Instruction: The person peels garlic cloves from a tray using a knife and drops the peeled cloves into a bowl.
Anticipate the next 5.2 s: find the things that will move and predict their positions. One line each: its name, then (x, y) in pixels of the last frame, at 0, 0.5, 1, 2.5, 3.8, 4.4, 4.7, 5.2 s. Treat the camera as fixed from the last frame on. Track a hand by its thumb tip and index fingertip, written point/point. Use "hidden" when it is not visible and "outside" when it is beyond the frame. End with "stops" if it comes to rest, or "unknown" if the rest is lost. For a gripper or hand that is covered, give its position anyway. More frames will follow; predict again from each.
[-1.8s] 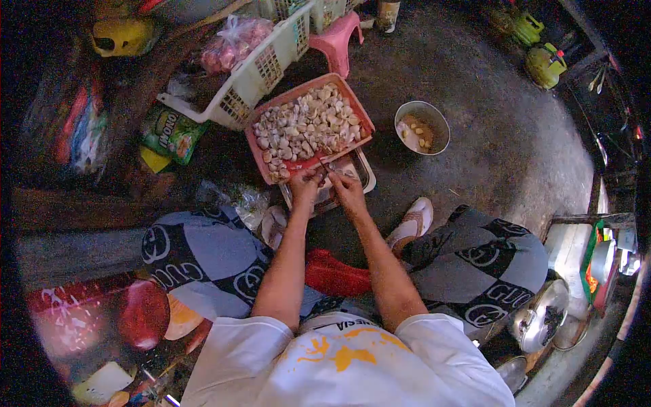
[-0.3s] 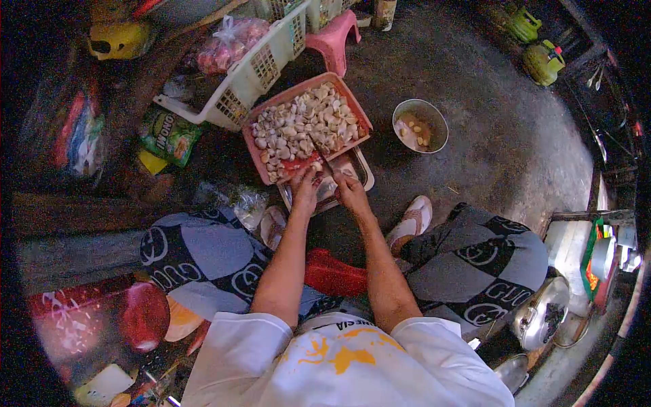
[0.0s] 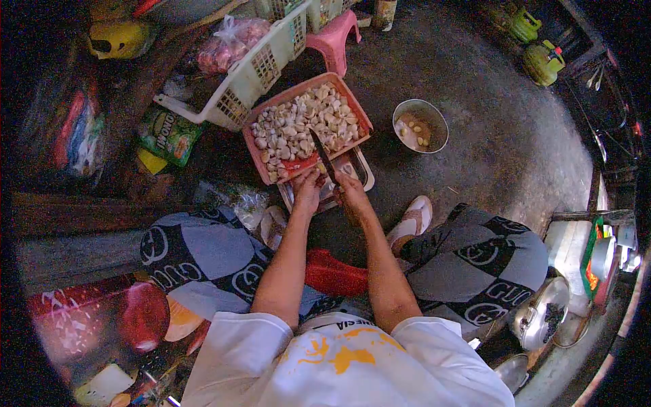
dark-bladed kitchen knife: (329, 169) (330, 167) (348, 163) (361, 171) (359, 162) (327, 154) (326, 156) (325, 162)
garlic clove: hidden hidden hidden hidden (328, 161) (316, 165) stops
left hand: (316, 169)/(318, 166) (310, 166)/(317, 161) (327, 165)/(329, 158) (285, 155)/(285, 146) (331, 157)/(330, 152) (319, 160)/(319, 156) (318, 160)/(316, 156) (317, 161)/(314, 160)
right hand: (338, 173)/(332, 180) (340, 170)/(333, 173) (355, 172)/(345, 173) (355, 181)/(353, 178) (348, 162)/(348, 164) (337, 165)/(333, 168) (335, 167)/(331, 165) (330, 169)/(330, 164)

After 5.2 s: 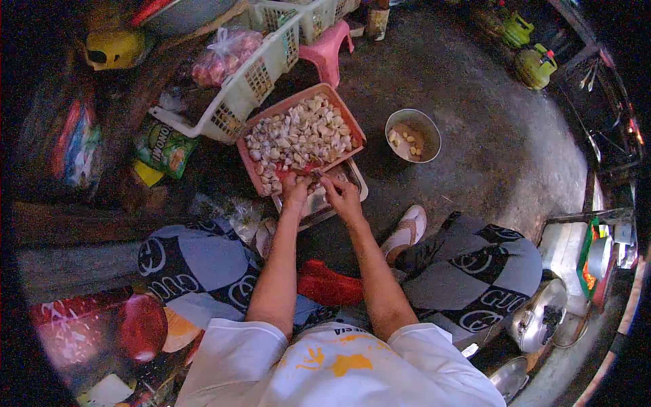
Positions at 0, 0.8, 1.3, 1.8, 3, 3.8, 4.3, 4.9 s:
dark-bladed kitchen knife: (319, 174) (326, 171) (329, 180) (338, 174) (325, 172) (333, 169) (360, 183) (355, 175)
garlic clove: (310, 180) (318, 174) (319, 183) (305, 170) (314, 173) (316, 172) (384, 138) hidden
left hand: (312, 173)/(308, 172) (320, 180)/(320, 172) (320, 184)/(317, 174) (303, 170)/(301, 166) (312, 171)/(311, 167) (312, 176)/(312, 168) (380, 139)/(383, 132) (313, 163)/(311, 161)
right hand: (325, 181)/(324, 176) (334, 173)/(328, 179) (337, 175)/(332, 183) (341, 177)/(336, 181) (327, 178)/(327, 168) (342, 172)/(334, 176) (359, 190)/(353, 197) (350, 189)/(356, 188)

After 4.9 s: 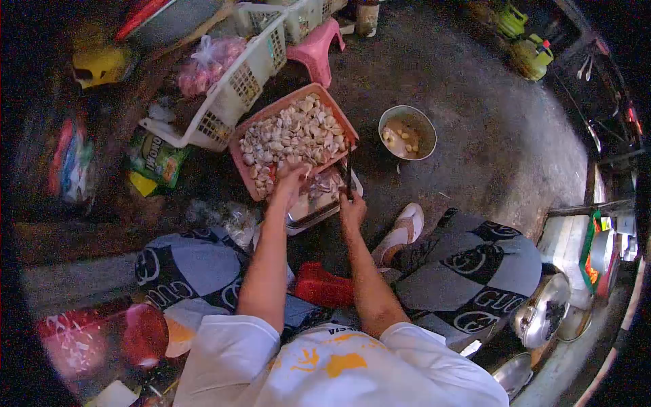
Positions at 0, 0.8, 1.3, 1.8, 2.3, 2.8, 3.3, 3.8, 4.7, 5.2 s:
dark-bladed kitchen knife: (349, 175) (320, 169) (317, 175) (315, 171) (317, 172) (319, 178) (327, 171) (316, 172) (329, 167) (331, 169)
garlic clove: hidden (307, 178) (306, 179) (305, 181) (311, 178) (312, 183) (304, 177) (308, 174) (321, 167) (324, 173)
left hand: (304, 165)/(304, 163) (305, 174)/(305, 168) (305, 178)/(304, 172) (312, 179)/(305, 174) (312, 185)/(311, 173) (314, 189)/(313, 179) (303, 177)/(305, 172) (301, 176)/(303, 172) (321, 169)/(320, 164) (325, 171)/(325, 164)
right hand: (344, 190)/(351, 188) (327, 178)/(323, 179) (320, 184)/(319, 182) (320, 180)/(320, 182) (324, 176)/(321, 181) (325, 179)/(324, 185) (331, 183)/(335, 183) (320, 180)/(320, 172) (337, 180)/(335, 172) (337, 180)/(335, 175)

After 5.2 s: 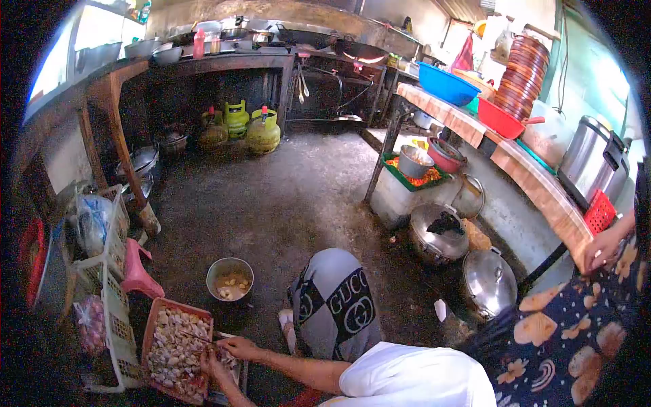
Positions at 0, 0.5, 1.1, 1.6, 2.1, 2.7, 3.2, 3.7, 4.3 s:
garlic clove: (212, 350) (209, 350) (210, 358) (204, 359) (207, 359) (204, 358) stops
left hand: (210, 348)/(207, 345) (208, 351)/(206, 348) (208, 355)/(205, 353) (206, 354)/(204, 352) (203, 354)/(203, 352) (206, 357)/(204, 353) (200, 356)/(199, 354) stops
right hand: (219, 346)/(217, 344) (217, 342)/(222, 352) (217, 342)/(215, 350) (214, 346)/(211, 351) (216, 346)/(216, 355) (215, 348)/(215, 352) (210, 345)/(214, 353) (210, 349)/(213, 355) (207, 346)/(209, 354)

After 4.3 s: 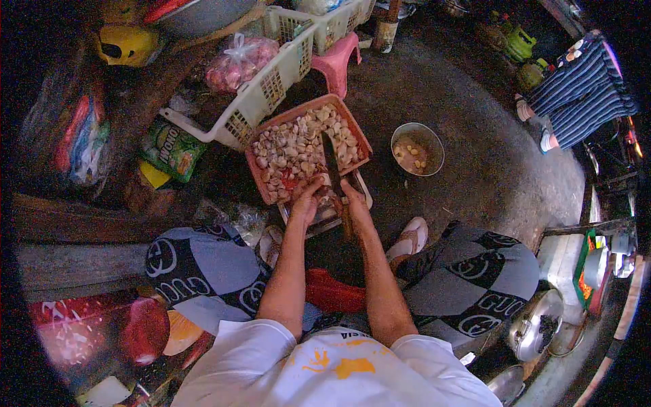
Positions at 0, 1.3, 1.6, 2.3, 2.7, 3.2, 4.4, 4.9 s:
dark-bladed kitchen knife: (336, 179) (333, 181) (333, 177) (344, 179) (350, 184) (356, 189) (337, 172) (330, 169)
garlic clove: (324, 179) (323, 187) (325, 181) (334, 181) (384, 157) hidden hidden hidden
left hand: (320, 181)/(320, 176) (323, 183)/(319, 176) (325, 180)/(322, 174) (324, 184)/(321, 178) (380, 154)/(376, 149) (294, 170)/(288, 165) (326, 177)/(320, 173) (328, 179)/(323, 173)
right hand: (344, 181)/(335, 186) (338, 189)/(339, 183) (342, 186)/(339, 183) (353, 187)/(346, 187) (359, 204)/(352, 204) (349, 202)/(353, 203) (343, 178)/(336, 183) (338, 179)/(333, 181)

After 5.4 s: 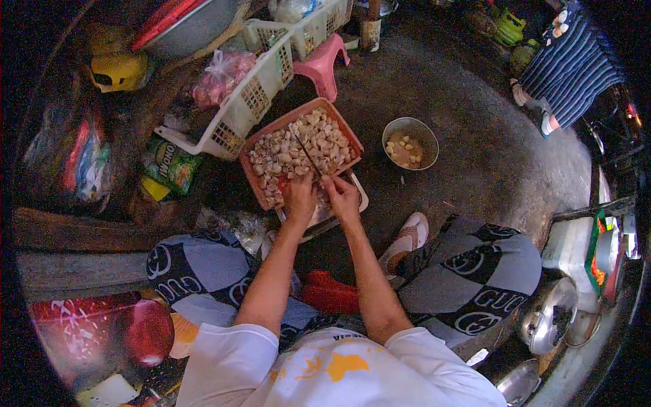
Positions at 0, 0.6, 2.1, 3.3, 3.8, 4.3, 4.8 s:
dark-bladed kitchen knife: (317, 171) (334, 179) (348, 181) (338, 176) (323, 175) (318, 172) (331, 175)
garlic clove: hidden hidden hidden (298, 173) (309, 176) (307, 176) (316, 174)
left hand: (313, 186)/(310, 173) (303, 181)/(297, 176) (321, 176)/(320, 173) (301, 176)/(295, 168) (315, 174)/(313, 170) (314, 173)/(310, 174) (321, 180)/(317, 170)
right hand: (326, 178)/(328, 178) (338, 183)/(337, 186) (352, 186)/(348, 185) (341, 186)/(343, 184) (329, 181)/(330, 174) (324, 180)/(323, 179) (338, 177)/(334, 180)

